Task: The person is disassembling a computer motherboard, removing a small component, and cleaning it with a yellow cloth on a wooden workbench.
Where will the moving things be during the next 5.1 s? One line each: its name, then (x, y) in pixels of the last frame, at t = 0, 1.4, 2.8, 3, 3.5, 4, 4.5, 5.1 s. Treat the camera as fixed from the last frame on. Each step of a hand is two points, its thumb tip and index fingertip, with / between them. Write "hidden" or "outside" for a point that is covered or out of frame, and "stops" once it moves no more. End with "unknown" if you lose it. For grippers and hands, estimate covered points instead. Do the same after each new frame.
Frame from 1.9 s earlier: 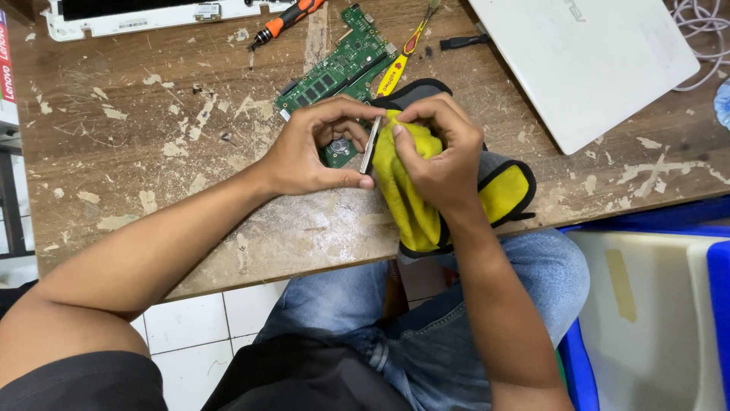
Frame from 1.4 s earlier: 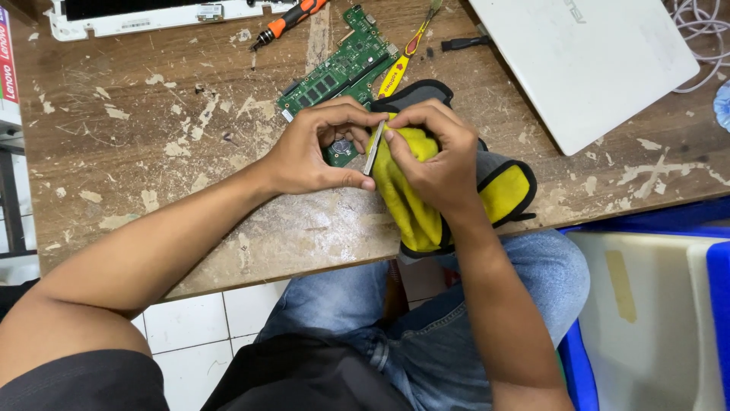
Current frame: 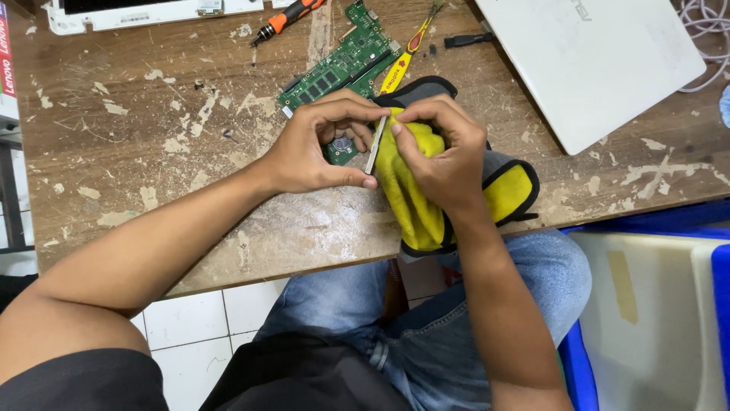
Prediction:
small rectangular metal shield plate: (375, 145) (370, 119) (358, 110) (362, 115) (374, 122) (381, 121) (374, 129) (356, 139)
yellow and gray cloth: (429, 188) (428, 193) (497, 152) (494, 142) stops
green laptop motherboard: (348, 74) (348, 74) (348, 74) (348, 74) (348, 74) (350, 78) (352, 87) (359, 117)
left hand: (377, 188)/(384, 113) (377, 161)/(375, 86) (369, 148)/(362, 78) (377, 154)/(359, 77) (381, 173)/(365, 74) (367, 153)/(341, 55) (356, 154)/(346, 69) (332, 159)/(349, 122)
right hand: (397, 121)/(397, 119) (372, 146)/(379, 143) (398, 122)/(400, 119) (393, 135)/(386, 123) (383, 135)/(381, 113) (403, 117)/(391, 111) (395, 127)/(378, 110) (370, 141)/(377, 141)

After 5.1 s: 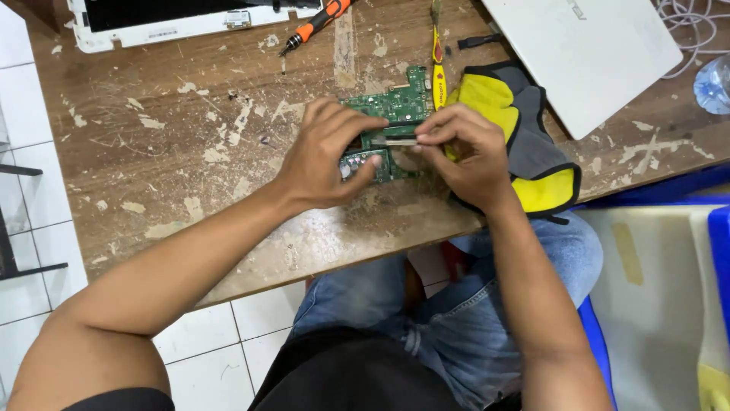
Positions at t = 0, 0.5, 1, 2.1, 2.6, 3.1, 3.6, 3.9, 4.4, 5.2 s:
small rectangular metal shield plate: (396, 140) (361, 106) (354, 94) (353, 99) stops
green laptop motherboard: (394, 120) (370, 125) stops
yellow toothbrush: (438, 59) (438, 59) (429, 64) (391, 141) stops
left hand: (374, 160)/(385, 125) (348, 112)/(354, 106) (335, 104)/(342, 91) (330, 106)/(342, 86) stops
right hand: (410, 142)/(418, 141) (426, 82)/(434, 62) (438, 90)/(438, 68) (390, 133)/(413, 137) (397, 131)/(420, 137) (397, 121)/(423, 133) (385, 130)/(412, 139) (386, 134)/(411, 143) (390, 130)/(419, 138) (392, 133)/(417, 139)

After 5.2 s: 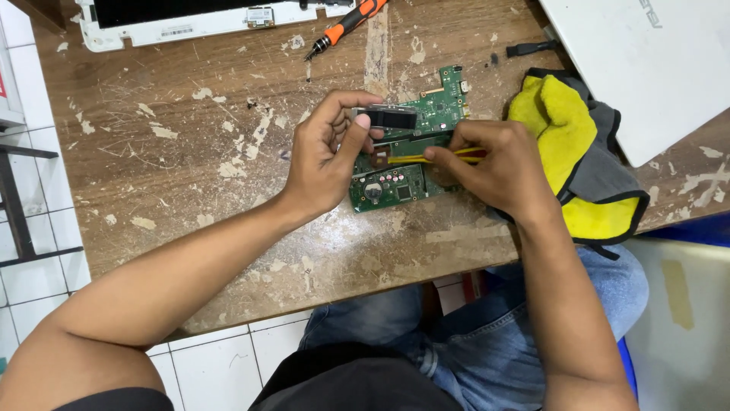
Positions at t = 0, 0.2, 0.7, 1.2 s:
small rectangular metal shield plate: (388, 119) (388, 118) (389, 117) (373, 120)

